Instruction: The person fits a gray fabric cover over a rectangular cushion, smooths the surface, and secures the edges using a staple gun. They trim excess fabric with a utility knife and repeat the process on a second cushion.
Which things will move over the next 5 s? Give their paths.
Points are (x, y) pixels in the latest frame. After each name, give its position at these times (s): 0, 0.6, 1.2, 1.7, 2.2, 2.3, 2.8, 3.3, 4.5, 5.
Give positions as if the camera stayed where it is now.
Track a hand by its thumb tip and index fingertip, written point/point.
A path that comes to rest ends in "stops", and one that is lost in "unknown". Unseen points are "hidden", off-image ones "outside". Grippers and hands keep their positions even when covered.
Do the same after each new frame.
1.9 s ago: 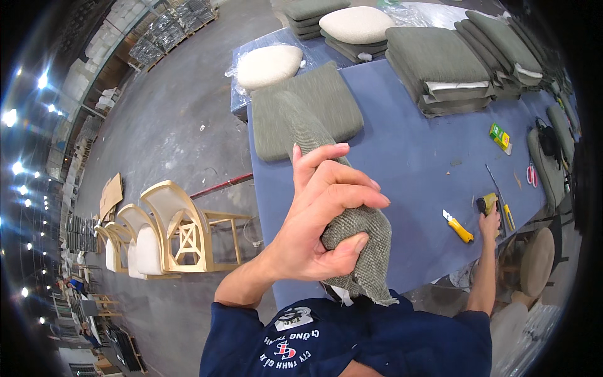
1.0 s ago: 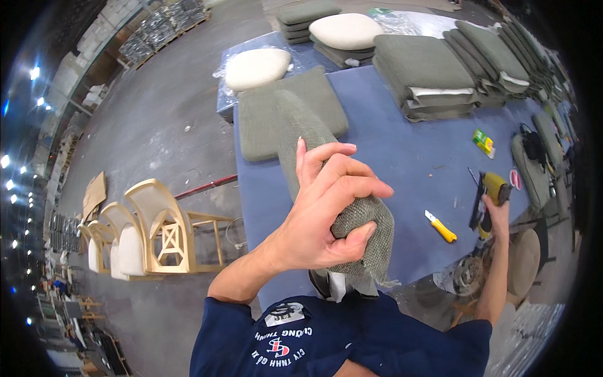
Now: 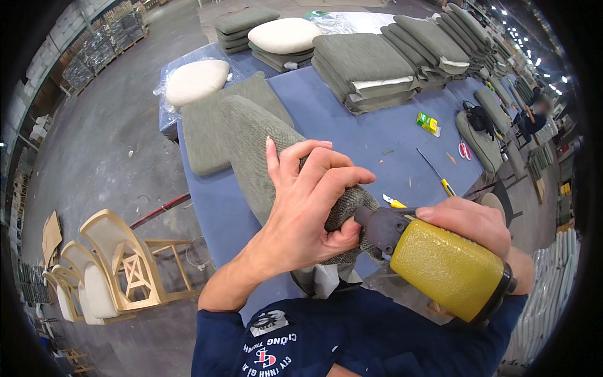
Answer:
gray fabric-covered seat cushion: (287, 184) (287, 183) (283, 181) (282, 201) (210, 245) (199, 260) (187, 273) (188, 290) (300, 265) (298, 259)
yellow and black pneumatic staple gun: (435, 259) (435, 264) (426, 257) (430, 271) (424, 194) (421, 192) (428, 188) (423, 201) stops
left hand: (367, 222)/(359, 179) (366, 224)/(361, 183) (350, 219)/(366, 181) (333, 229)/(357, 183) (246, 275)/(230, 219) (231, 284)/(211, 235) (206, 305)/(194, 249) (173, 324)/(165, 291) (257, 305)/(239, 297) (250, 273)/(230, 271)
right hand: (422, 270)/(417, 213) (422, 270)/(414, 216) (418, 259)/(400, 213) (412, 264)/(405, 219) (421, 203)/(423, 177) (419, 199)/(422, 178) (426, 191)/(427, 174) (377, 196)/(381, 181) (358, 235)/(363, 218) (257, 158)/(255, 130)

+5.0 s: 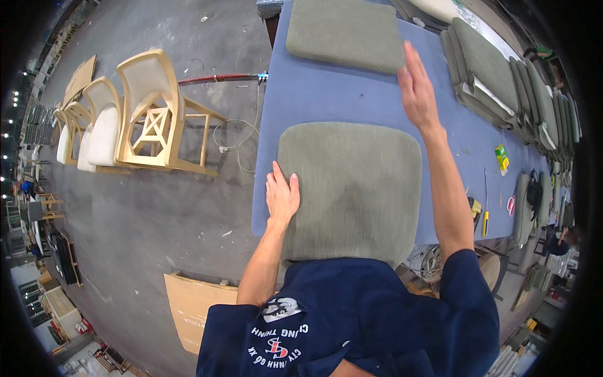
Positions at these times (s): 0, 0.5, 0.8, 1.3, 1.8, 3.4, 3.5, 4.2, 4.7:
gray fabric-covered seat cushion: (350, 191) (349, 184) (348, 187) (351, 191) (351, 186) (354, 199) (355, 199) (351, 200) (359, 203)
left hand: (294, 177)/(273, 164) (294, 183)/(273, 169) (293, 182)/(271, 165) (353, 147)/(353, 131) (353, 152)/(357, 135) (359, 174)/(367, 154) (359, 173)/(367, 153) unknown
right hand: (399, 71)/(408, 47) (324, 119)/(324, 99) (336, 153)/(339, 132) (357, 142)/(361, 125) (368, 159)/(378, 139) (372, 222)/(382, 203) (377, 229)/(385, 213) (354, 264)/(347, 266) (361, 265)/(355, 262)

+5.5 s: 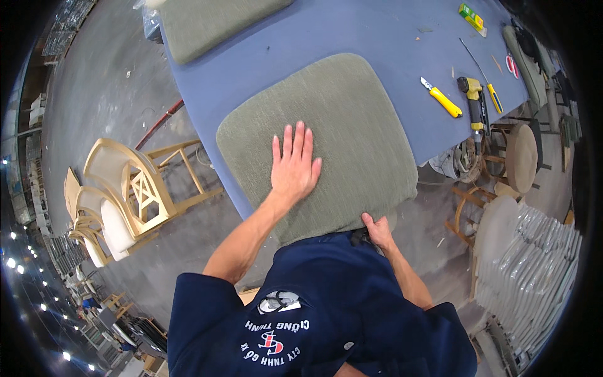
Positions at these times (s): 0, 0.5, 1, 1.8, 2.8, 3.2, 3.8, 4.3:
gray fabric-covered seat cushion: (318, 148) (317, 148) (316, 151) (319, 153) (317, 150) (322, 154) (323, 153) (351, 162)
left hand: (318, 161)/(308, 131) (294, 125)/(273, 100) (309, 166)/(292, 137) (298, 138)/(274, 113) (272, 96)/(250, 78) (294, 103)/(275, 82) (291, 103)/(275, 80) (280, 93)/(280, 71)
right hand: (362, 214)/(362, 213) (365, 211)/(365, 210) (365, 225)/(371, 236) (372, 220)/(375, 234) (357, 218)/(369, 223) (353, 217)/(367, 225) (359, 222)/(361, 210) (351, 221)/(347, 201)

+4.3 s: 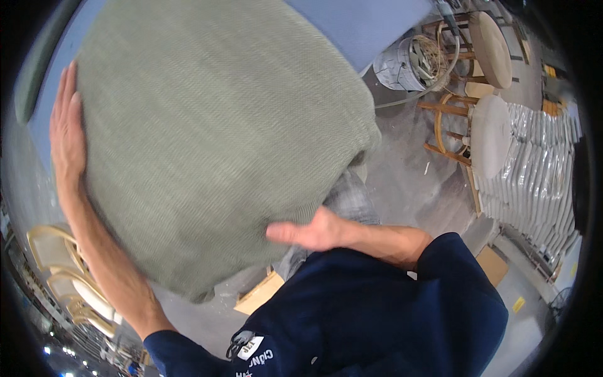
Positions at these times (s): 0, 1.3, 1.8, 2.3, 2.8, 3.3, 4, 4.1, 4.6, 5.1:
gray fabric-covered seat cushion: (221, 132) (231, 186) (240, 190) (241, 187) (223, 161) (198, 95) (216, 130) (219, 139) (254, 175) (234, 158)
left hand: (74, 99)/(71, 69) (236, 294)/(189, 277) (246, 234)/(184, 212) (284, 178)/(280, 147) unknown
right hand: (268, 238)/(254, 200) (312, 158)/(300, 137) (289, 156)/(276, 141) (304, 171)/(276, 146) (294, 179)/(284, 171) (293, 181)/(275, 166) (287, 175)/(274, 166) (285, 173)/(271, 163) (301, 170)/(281, 163) (291, 163)/(273, 168)

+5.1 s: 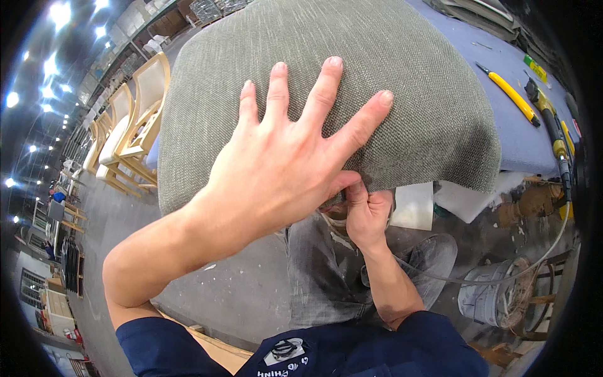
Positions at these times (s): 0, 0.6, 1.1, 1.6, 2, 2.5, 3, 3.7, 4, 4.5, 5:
gray fabric-covered seat cushion: (325, 85) (318, 91) (310, 102) (304, 91) (316, 98) (320, 96) (302, 90) (327, 68) (342, 76) (350, 77) (359, 82)
left hand: (333, 173)/(382, 101) (317, 124)/(335, 66) (320, 161)/(370, 107) (320, 171)/(370, 111) (319, 167)/(374, 108) (319, 167)/(370, 107) (294, 140)/(279, 70) outside outside/(276, 5) outside/(291, 3) outside
right hand: (352, 183)/(332, 176) (355, 181)/(338, 185) (344, 194)/(317, 197) (354, 216)/(338, 203) (342, 201)/(324, 212) (350, 182)/(333, 169) (345, 130)/(326, 137) (332, 176)/(330, 166) (324, 183)/(323, 177) (319, 181)/(320, 178) (319, 183)/(318, 182)

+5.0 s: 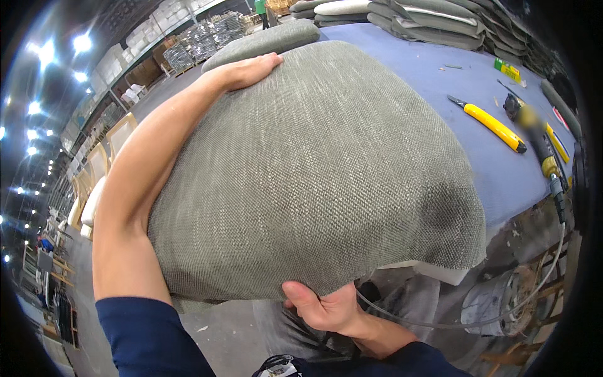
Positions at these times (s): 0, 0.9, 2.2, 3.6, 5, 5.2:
gray fabric-covered seat cushion: (316, 156) (295, 180) (268, 190) (277, 173) (257, 190) (254, 199)
left hand: (276, 53)/(272, 52) (260, 129)/(269, 93) (285, 263)/(323, 203) (176, 80)/(202, 52) (310, 207)/(298, 131) (290, 265)/(301, 189)
right hand: (278, 288)/(278, 284) (294, 273)/(290, 285) (300, 277)/(290, 301) (300, 287)/(297, 278) (325, 277)/(321, 277) (305, 275)/(297, 278)

